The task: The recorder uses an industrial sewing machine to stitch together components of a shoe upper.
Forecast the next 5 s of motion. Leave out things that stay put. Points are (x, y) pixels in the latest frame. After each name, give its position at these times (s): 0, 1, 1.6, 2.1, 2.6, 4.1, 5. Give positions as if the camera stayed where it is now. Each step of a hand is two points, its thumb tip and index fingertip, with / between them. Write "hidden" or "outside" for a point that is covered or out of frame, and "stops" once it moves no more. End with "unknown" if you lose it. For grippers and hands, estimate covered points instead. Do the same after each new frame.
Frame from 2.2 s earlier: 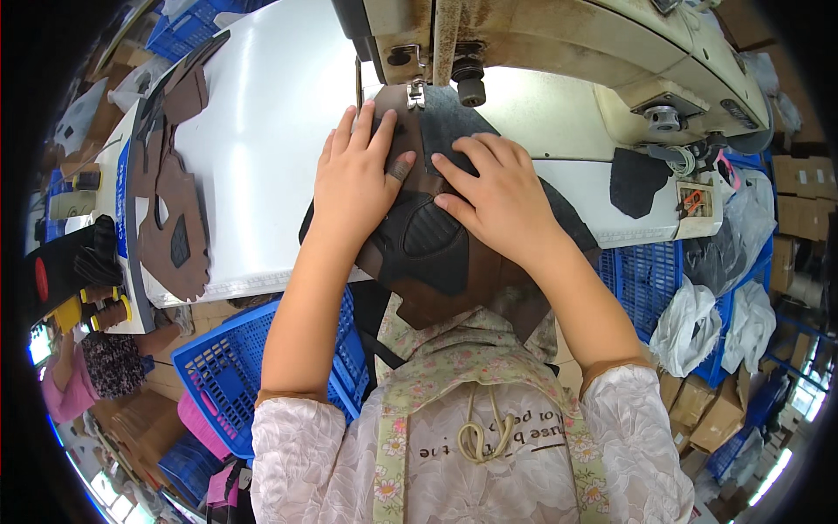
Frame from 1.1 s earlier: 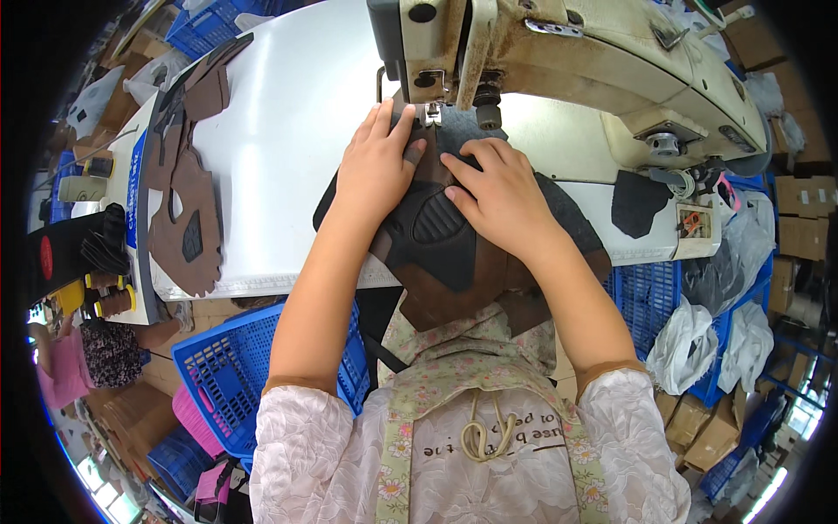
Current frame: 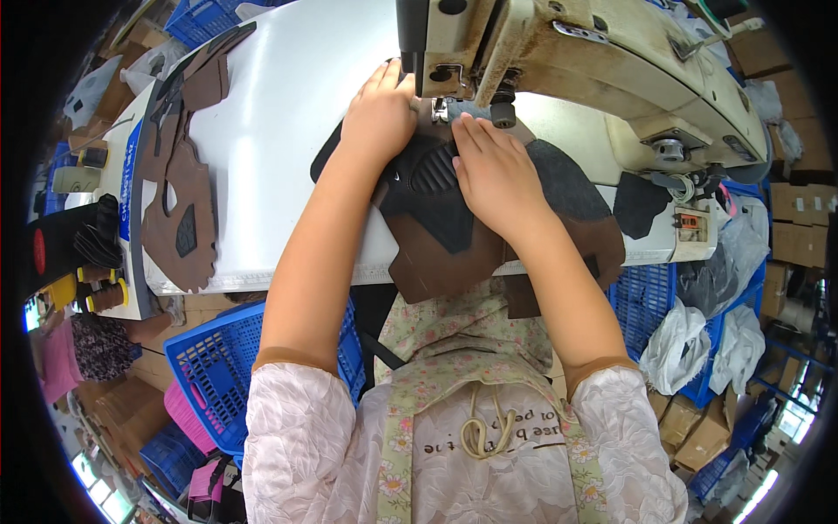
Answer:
brown and black shoe upper: (435, 177) (437, 166) (438, 169) (432, 187) (397, 179) (381, 139) (385, 147)
left hand: (406, 107)/(407, 83) (408, 101)/(416, 76) (390, 108)/(386, 83) (344, 133)/(337, 105) (343, 88)/(352, 68) (426, 199)/(440, 184) (447, 197)/(453, 187)
right hand: (458, 160)/(460, 124) (462, 148)/(462, 113) (474, 137)/(473, 114) (494, 131)/(474, 116) (470, 156)/(458, 136) (453, 139)/(447, 122) (459, 133)/(451, 117)

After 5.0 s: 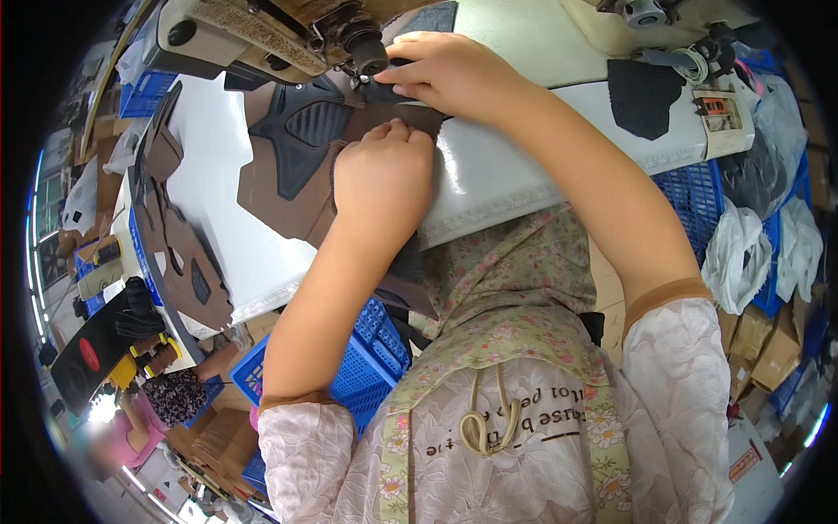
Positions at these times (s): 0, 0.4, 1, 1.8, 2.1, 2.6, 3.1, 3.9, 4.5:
brown and black shoe upper: (321, 138) (323, 144) (329, 145) (328, 143) (330, 141) (330, 143) (336, 142) (351, 217) (302, 120)
left hand: (404, 160)/(408, 146) (416, 150)/(416, 144) (428, 143)/(422, 139) (428, 115)/(426, 117) (428, 113)/(424, 116) (434, 112)/(430, 113) (418, 167)/(411, 161) (287, 387)/(245, 362) (240, 187)/(242, 139)
right hand: (397, 86)/(381, 74) (399, 87)/(381, 77) (406, 87)/(387, 78) (406, 70)/(407, 59) (411, 68)/(414, 60) (410, 66)/(393, 57) (411, 66)/(387, 58) (401, 69)/(391, 59) (385, 119)/(394, 81)

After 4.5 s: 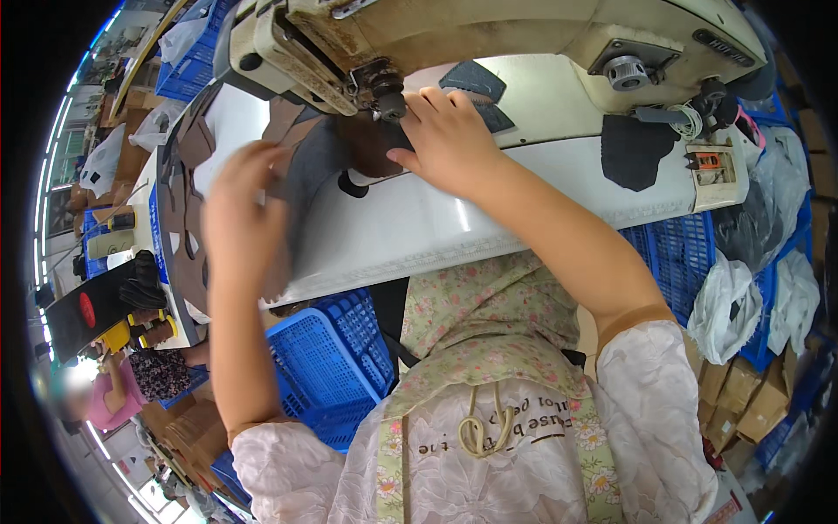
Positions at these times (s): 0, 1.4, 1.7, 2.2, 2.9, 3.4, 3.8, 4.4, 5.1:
brown and black shoe upper: (321, 147) (281, 177) (282, 178) (287, 181) (281, 186) (277, 178) (270, 164) (268, 151) (257, 146)
left hand: (259, 198)/(266, 155) (368, 180)/(379, 137) (371, 181)/(378, 139) (380, 178)/(381, 138) (388, 167)/(383, 134) (374, 169)/(383, 132) (353, 170)/(374, 137) (344, 174)/(370, 141) (333, 160)/(365, 133)
right hand: (394, 155)/(405, 121) (434, 123)/(407, 122) (435, 120)/(400, 123) (436, 117)/(408, 119) (447, 110)/(408, 115) (444, 110)/(407, 114) (451, 125)/(409, 126) (450, 145)/(424, 138) (441, 143)/(412, 134)

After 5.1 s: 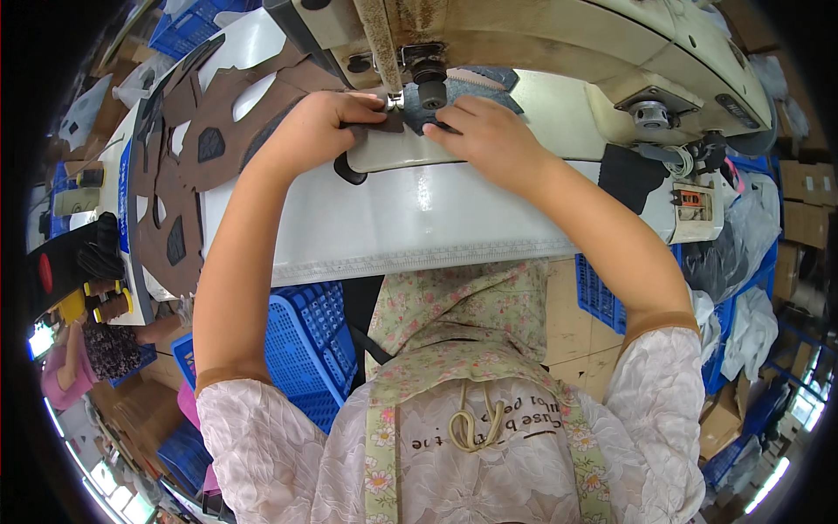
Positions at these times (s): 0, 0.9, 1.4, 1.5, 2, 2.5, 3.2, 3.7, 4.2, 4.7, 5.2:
brown and black shoe upper: (268, 105) (268, 99) (268, 97) (270, 95) (264, 93) (263, 87) stops
left hand: (343, 136)/(382, 116) (350, 128)/(384, 110) (346, 129)/(382, 110) (347, 129)/(383, 110) (362, 117)/(387, 107) (361, 106)/(385, 91) (356, 101)/(382, 89) (349, 109)/(381, 94) (350, 107)/(380, 91) (359, 102)/(381, 89) (360, 94)/(378, 85)
right hand: (456, 141)/(430, 127) (442, 138)/(422, 119) (439, 139)/(415, 120) (434, 137)/(428, 126) (435, 136)/(425, 122) (433, 131)/(432, 124) (436, 124)/(433, 119) (435, 126)/(431, 122) (434, 125)/(432, 122) (439, 124)/(430, 119) (784, 192)/(793, 195)

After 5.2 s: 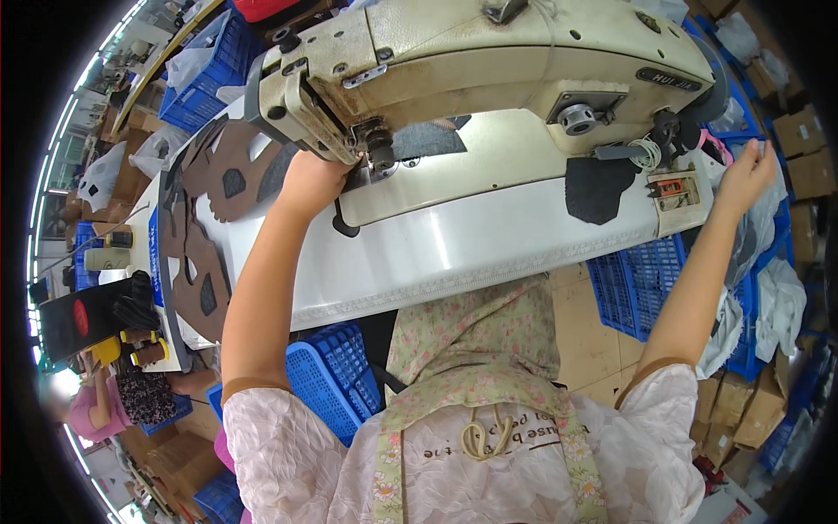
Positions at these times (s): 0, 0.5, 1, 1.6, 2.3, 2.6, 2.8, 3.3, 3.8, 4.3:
brown and black shoe upper: (262, 168) (253, 174) (238, 188) (245, 186) (277, 192) (283, 189) (282, 192) (254, 189) stops
orange thread snips: (672, 190) (672, 190) (672, 190) (685, 181) (302, 220) (344, 209) (365, 221) (356, 224) (348, 189) (303, 212)
left hand: (344, 163)/(358, 153) (337, 171)/(353, 161) (309, 185)/(337, 165) (324, 175)/(324, 177) (376, 179)/(371, 163) (378, 179)/(375, 159) (367, 174)/(362, 156) (325, 164)/(321, 139) (319, 169)/(315, 145) (319, 169)/(315, 145)
right hand: (753, 138)/(765, 138) (708, 50)/(710, 83) (716, 112)/(710, 115) (683, 177)/(683, 172) (294, 219)/(346, 128) (328, 200)/(328, 171) (359, 209)/(353, 180) (350, 194)/(347, 206) (352, 163)/(340, 175) (297, 226)/(353, 134)

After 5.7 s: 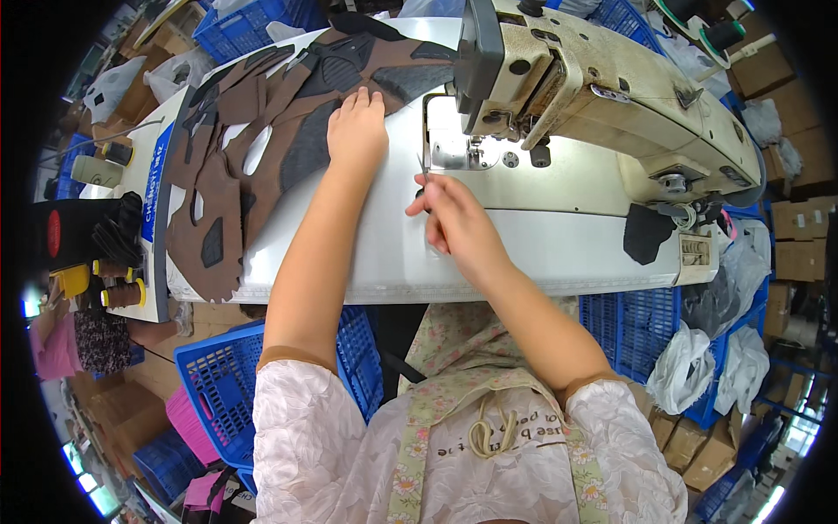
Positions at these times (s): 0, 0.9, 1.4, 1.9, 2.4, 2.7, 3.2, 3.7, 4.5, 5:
brown and black shoe upper: (295, 121) (296, 114) (209, 49) (141, 187) (171, 290) (163, 322) (191, 303) (206, 319) (245, 323) (245, 345)
orange thread snips: (427, 187) (422, 155) (544, 278) (504, 296) (361, 398) (410, 414) (516, 327) (302, 312) (248, 248) (440, 340)
left hand: (374, 118)/(372, 94) (373, 120)/(374, 90) outside unknown
right hand: (426, 193)/(418, 180) (420, 129)/(406, 138) (537, 277)/(528, 256) (497, 319)/(479, 271) (372, 410)/(333, 381) (403, 419)/(367, 399) (523, 378)/(482, 256) (321, 367)/(263, 219) (225, 320)/(222, 193) (348, 403)/(347, 250)

